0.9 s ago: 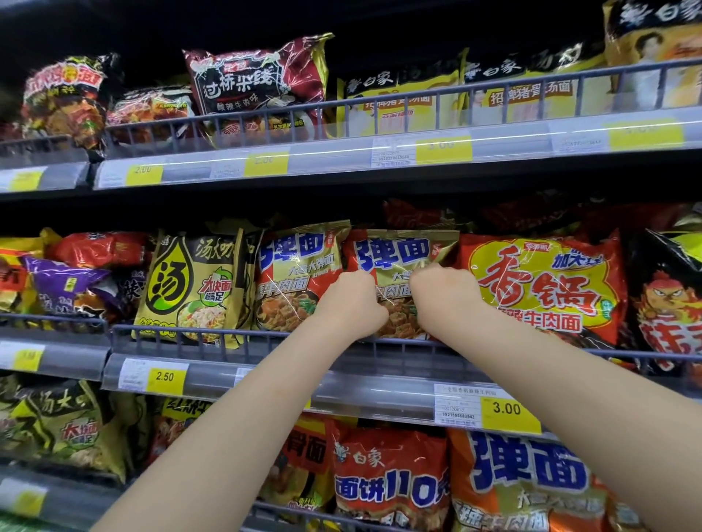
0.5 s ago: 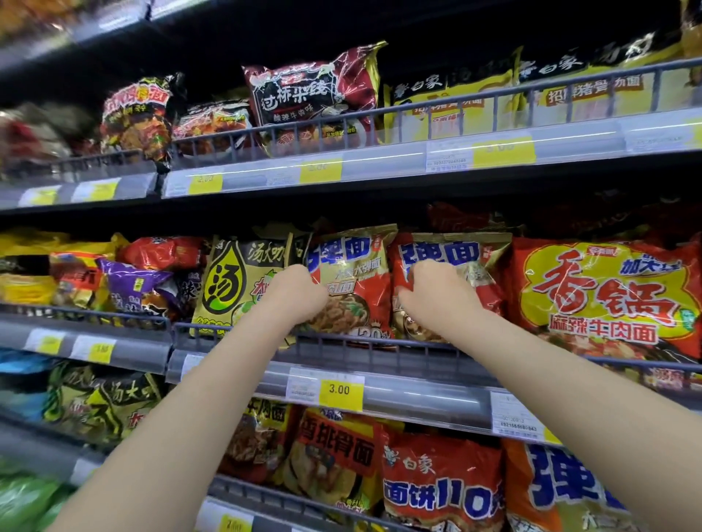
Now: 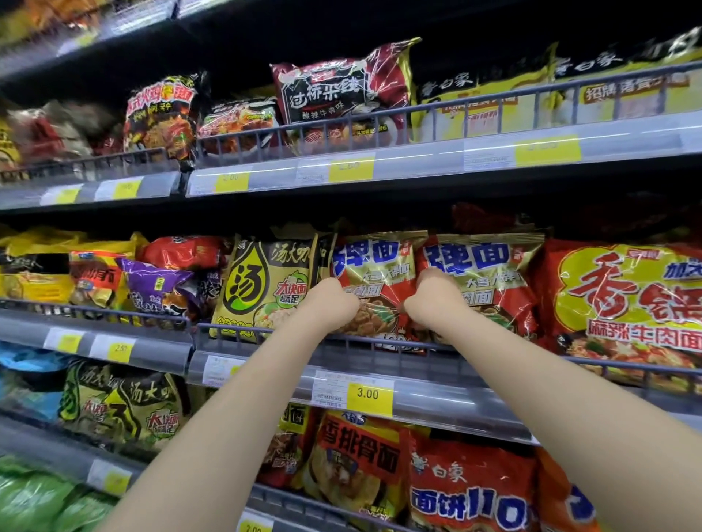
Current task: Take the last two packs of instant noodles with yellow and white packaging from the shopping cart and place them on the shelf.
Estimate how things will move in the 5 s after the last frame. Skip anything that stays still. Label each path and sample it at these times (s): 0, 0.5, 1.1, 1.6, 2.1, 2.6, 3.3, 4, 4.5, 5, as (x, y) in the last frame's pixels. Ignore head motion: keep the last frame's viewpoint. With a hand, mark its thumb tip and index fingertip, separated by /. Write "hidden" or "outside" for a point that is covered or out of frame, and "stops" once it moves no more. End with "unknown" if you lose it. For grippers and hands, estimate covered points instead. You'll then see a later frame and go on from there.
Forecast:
left hand: (346, 299)/(347, 302) (346, 305)/(343, 311) (357, 315)/(355, 319) (320, 276)/(326, 287) (221, 298)/(223, 288) (239, 315)/(230, 292) (244, 323)/(225, 314) (242, 302)/(230, 304) (229, 306)/(229, 279) (220, 296)/(217, 299)
right hand: (407, 302)/(414, 289) (428, 305)/(423, 285) (406, 325)/(420, 307) (407, 293)/(413, 286) (295, 295)/(317, 302) (285, 325)/(317, 277) (299, 320)/(325, 284) (302, 310)/(326, 307) (301, 305)/(318, 271) (296, 303)/(318, 296)

